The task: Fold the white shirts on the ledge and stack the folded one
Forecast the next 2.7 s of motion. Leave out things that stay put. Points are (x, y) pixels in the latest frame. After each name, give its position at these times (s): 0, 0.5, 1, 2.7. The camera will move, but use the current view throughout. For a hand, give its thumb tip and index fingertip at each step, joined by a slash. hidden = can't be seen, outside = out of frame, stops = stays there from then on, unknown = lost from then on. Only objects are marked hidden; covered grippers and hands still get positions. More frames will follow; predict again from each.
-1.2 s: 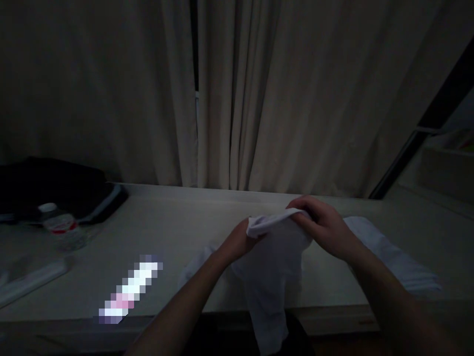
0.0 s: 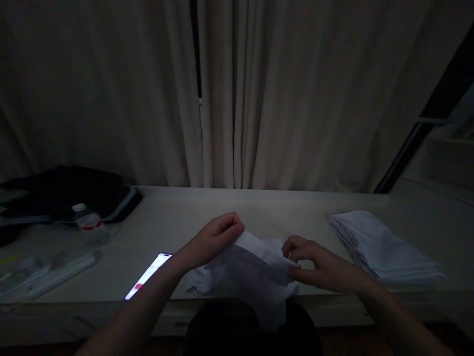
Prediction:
white button-up shirt: (253, 271) (247, 240) hidden (261, 225)
right hand: (289, 278)/(292, 278) (235, 264)/(238, 267) unknown

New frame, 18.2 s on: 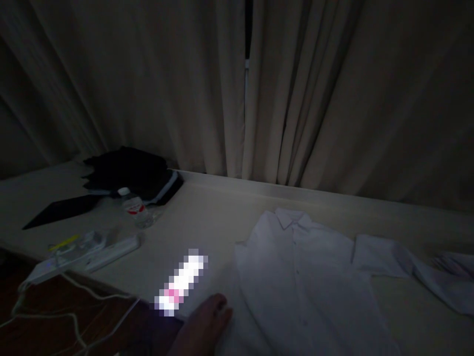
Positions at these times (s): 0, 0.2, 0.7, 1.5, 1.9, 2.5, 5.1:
white button-up shirt: (304, 295) (304, 295) (304, 329) (297, 268) (289, 266) (295, 266) hidden

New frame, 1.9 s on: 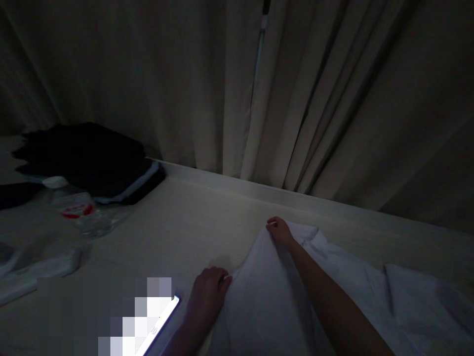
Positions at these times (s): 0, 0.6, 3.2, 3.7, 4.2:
white button-up shirt: (300, 307) (310, 309) hidden outside (301, 330)
left hand: (229, 277)/(229, 280) (260, 334)/(257, 290) unknown

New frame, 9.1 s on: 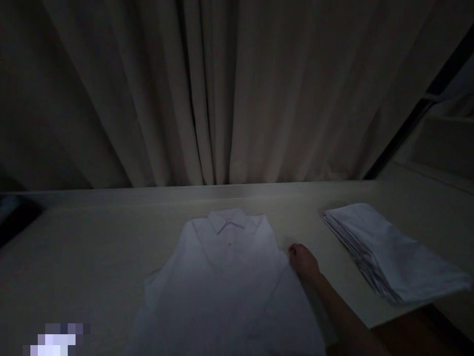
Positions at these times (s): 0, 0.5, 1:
white button-up shirt: (226, 297) (229, 277) (234, 278)
right hand: (293, 252)/(289, 252) (263, 217)/(265, 218) (265, 217)/(265, 219)

